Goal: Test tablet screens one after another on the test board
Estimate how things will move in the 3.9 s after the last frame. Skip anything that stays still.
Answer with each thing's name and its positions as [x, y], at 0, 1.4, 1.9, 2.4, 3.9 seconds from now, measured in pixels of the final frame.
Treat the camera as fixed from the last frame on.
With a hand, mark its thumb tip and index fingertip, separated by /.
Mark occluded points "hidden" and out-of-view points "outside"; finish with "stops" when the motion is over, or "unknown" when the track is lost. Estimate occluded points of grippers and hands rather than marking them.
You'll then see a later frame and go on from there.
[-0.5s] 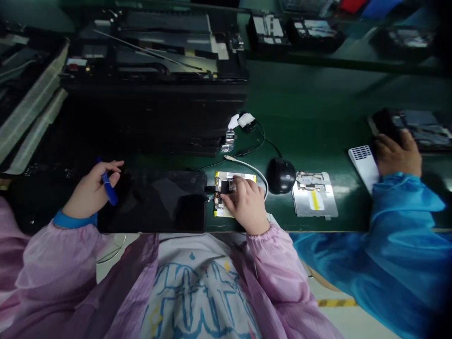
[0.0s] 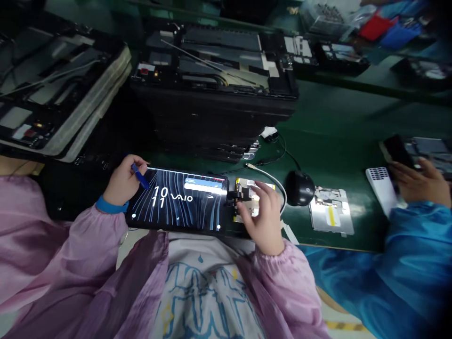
black tablet screen: [178, 202] [179, 204] [173, 208] [179, 202] [187, 199]
blue pen: [140, 176] [131, 172] [118, 171] [121, 174] [130, 174]
clear plastic film: hidden hidden hidden [183, 206] [178, 223]
left hand: [147, 165]/[146, 165] [144, 160]/[142, 167] [132, 157]/[135, 166] [141, 163]/[133, 168] [153, 165]/[140, 164]
right hand: [234, 206]/[243, 189] [167, 230]/[161, 201] [144, 164]/[146, 167] [207, 235]/[208, 240] [183, 269]/[175, 245]

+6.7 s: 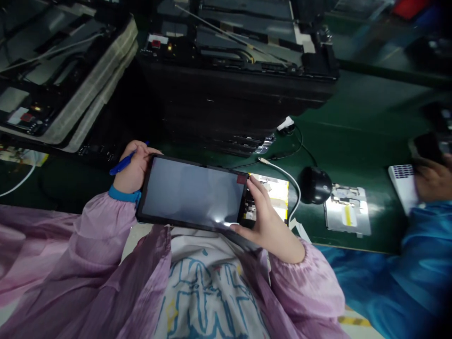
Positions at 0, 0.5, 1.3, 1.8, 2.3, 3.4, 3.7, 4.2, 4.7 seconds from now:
blue pen: [126, 162] [127, 161] [127, 163] [127, 164] [129, 162] [151, 152] [156, 151] [153, 153] [151, 154]
white USB cable: [292, 179] [292, 179] [292, 179] [292, 179] [292, 179] [313, 188] stops
left hand: [143, 143]/[146, 151] [145, 143]/[146, 151] [143, 144]/[147, 152] [144, 144]/[147, 152] [144, 144]/[147, 151] [169, 149]/[157, 146] [174, 151]/[160, 146] [171, 152]/[158, 147] [170, 155]/[154, 147]
right hand: [234, 223]/[248, 180] [232, 227]/[243, 182] [210, 235]/[207, 204] [200, 229]/[190, 217] [202, 231]/[204, 212] [269, 209]/[266, 210] [262, 200]/[259, 203] [262, 201]/[258, 205] [264, 198]/[254, 202]

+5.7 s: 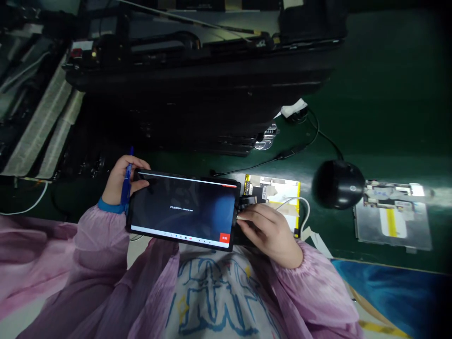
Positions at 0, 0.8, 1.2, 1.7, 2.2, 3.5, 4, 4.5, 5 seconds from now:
white USB cable: [299, 199] [290, 198] [289, 198] [305, 192] [303, 179] stops
black adapter cable: [264, 162] [264, 162] [264, 162] [264, 162] [268, 154] [275, 170] [271, 172] [273, 173] [268, 175]
left hand: [151, 182]/[140, 167] [151, 179]/[137, 178] [149, 180]/[135, 180] [149, 177]/[136, 175] [149, 177]/[137, 175] [150, 175]/[138, 170] [149, 174]/[137, 171] [150, 176]/[137, 176] [150, 179]/[137, 180]
right hand: [241, 220]/[236, 219] [241, 224]/[237, 225] [241, 227]/[235, 223] [265, 208]/[262, 198] [227, 170]/[221, 167] [248, 223]/[248, 223] [245, 223]/[245, 224] [242, 223]/[239, 223] [237, 226]/[234, 227]

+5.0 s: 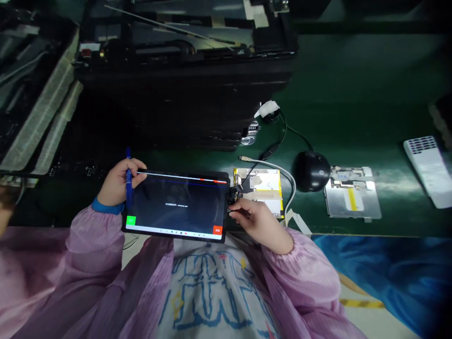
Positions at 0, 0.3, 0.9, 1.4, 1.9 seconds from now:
black tablet screen: [177, 205] [177, 206] [175, 206] [172, 212] [172, 214]
blue pen: [129, 181] [127, 181] [130, 178] [119, 183] [121, 186]
black adapter cable: [255, 166] [252, 168] [249, 161] [228, 167] [228, 167]
left hand: [147, 174]/[134, 176] [146, 175]/[135, 175] [147, 178]/[134, 176] [137, 174]/[133, 176] [138, 176]/[133, 178]
right hand: [231, 212]/[229, 213] [231, 214]/[228, 213] [253, 197]/[254, 201] [153, 265]/[143, 247] [155, 261]/[145, 240]

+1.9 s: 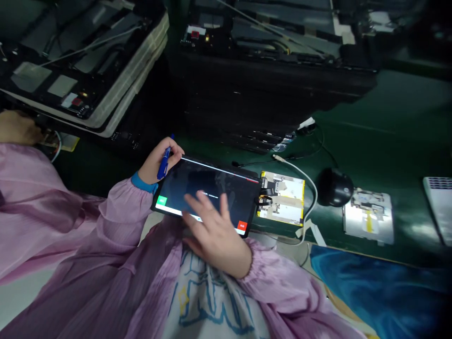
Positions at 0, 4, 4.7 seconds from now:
right hand: [186, 237]/[179, 215] [256, 215]/[277, 166] [248, 213]/[258, 195]

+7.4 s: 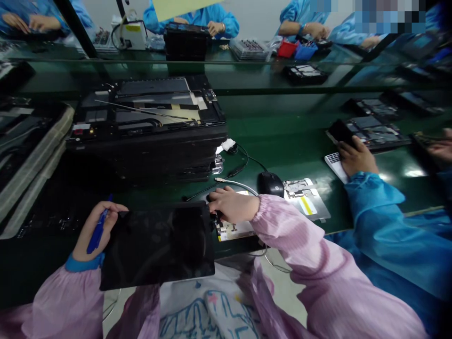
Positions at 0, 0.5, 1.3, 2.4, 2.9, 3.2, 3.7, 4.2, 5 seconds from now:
black tablet screen: [160, 246] [160, 245] [160, 244] [159, 245] [146, 261] [130, 293] [161, 242] [157, 238] [157, 238]
blue pen: [98, 228] [100, 227] [102, 224] [106, 227] [101, 256] [97, 275] [90, 311] [143, 273] [148, 264]
left hand: [119, 208]/[117, 212] [121, 207]/[117, 212] [123, 206]/[118, 209] [131, 211]/[118, 211] unknown
right hand: [221, 219]/[215, 217] [223, 219]/[216, 216] [226, 217]/[222, 218] [229, 220]/[223, 216] [230, 254]/[220, 220] [230, 256]/[214, 254] [213, 237]/[200, 224] [212, 189]/[205, 187] [186, 261]/[187, 255]

